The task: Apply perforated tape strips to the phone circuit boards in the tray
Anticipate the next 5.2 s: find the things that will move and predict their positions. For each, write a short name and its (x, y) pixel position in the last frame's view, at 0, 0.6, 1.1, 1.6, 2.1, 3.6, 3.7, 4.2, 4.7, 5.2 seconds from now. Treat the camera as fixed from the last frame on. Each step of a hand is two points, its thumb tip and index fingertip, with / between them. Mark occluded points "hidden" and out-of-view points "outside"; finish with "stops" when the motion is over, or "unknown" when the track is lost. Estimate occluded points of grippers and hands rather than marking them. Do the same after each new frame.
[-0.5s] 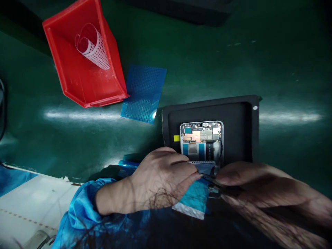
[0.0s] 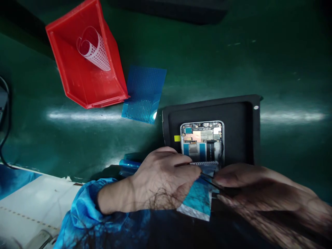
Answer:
black tweezers: hidden (276, 196) (285, 177) (312, 175) (324, 142) (317, 139) (317, 139) (318, 154) (292, 107) (283, 104)
left hand: (194, 179)/(199, 179) (196, 177)/(202, 176) (198, 178)/(206, 174) (197, 177)/(204, 177) (198, 176)/(205, 174) (197, 176)/(204, 175) (198, 176)/(203, 176) (197, 176)/(204, 176) (198, 177)/(204, 176) (201, 177)/(203, 176)

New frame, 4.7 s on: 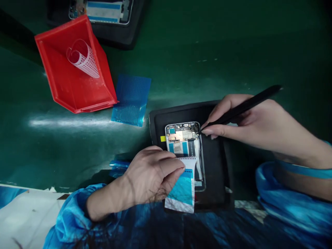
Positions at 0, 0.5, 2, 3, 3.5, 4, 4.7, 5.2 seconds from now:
black tweezers: (240, 109) (234, 108) (257, 156) (255, 168) (261, 159) (253, 157) (262, 157) (269, 156)
blue and white perforated tape sheet: (182, 185) (183, 188) (182, 184) (182, 188) (181, 188) (181, 187) (180, 192) (181, 219)
black tray with opened phone: (190, 154) (190, 154) (190, 154) (190, 154) (190, 154) (190, 154) (204, 113) (216, 81)
left hand: (180, 172)/(186, 171) (182, 171)/(185, 171) (179, 171)/(186, 169) (181, 172)/(186, 172) (182, 172)/(186, 173) (181, 172)/(186, 173) (181, 175)/(187, 176) (179, 199)/(190, 195)
right hand: (210, 132)/(210, 122) (209, 133)/(209, 122) (218, 152)/(231, 151) (234, 158)/(236, 144) (222, 153)/(230, 150) (217, 152)/(225, 149) unknown

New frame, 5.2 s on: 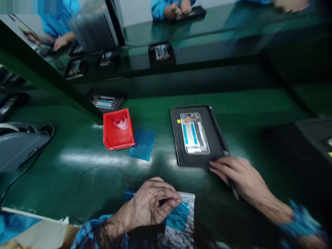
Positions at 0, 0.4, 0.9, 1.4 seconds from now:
black tweezers: (231, 183) (217, 108) hidden hidden
blue and white perforated tape sheet: (179, 218) (179, 201) (183, 216) (191, 237)
black tray with opened phone: (197, 135) (189, 79) (183, 83) (183, 83)
black tray with opened phone: (321, 144) (321, 144) outside (211, 197)
left hand: (177, 203)/(184, 202) (172, 188)/(179, 187) unknown
right hand: (214, 159)/(209, 153) (214, 112)/(211, 103) outside (257, 183)/(244, 172)

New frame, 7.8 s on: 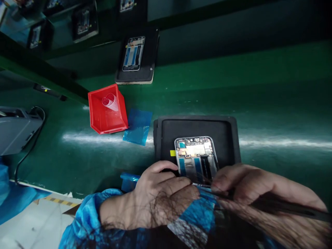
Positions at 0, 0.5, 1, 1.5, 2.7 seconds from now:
black tweezers: (270, 204) (266, 199) (271, 193) (278, 150) (275, 157)
blue and white perforated tape sheet: (196, 213) (197, 212) (199, 210) (198, 205) (197, 206)
right hand: (240, 204)/(244, 205) (234, 200)/(236, 201) (231, 189)/(249, 193) (222, 144)/(233, 143) (222, 148)/(234, 149)

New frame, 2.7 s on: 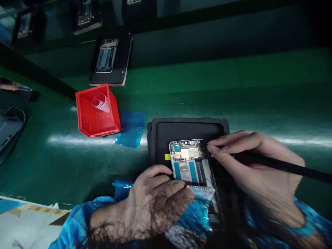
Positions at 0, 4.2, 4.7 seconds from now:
black tweezers: (270, 163) hidden (261, 197)
blue and white perforated tape sheet: (193, 214) (189, 210) (189, 209)
left hand: (184, 199)/(190, 197) (178, 195)/(188, 192) (179, 194)/(187, 193)

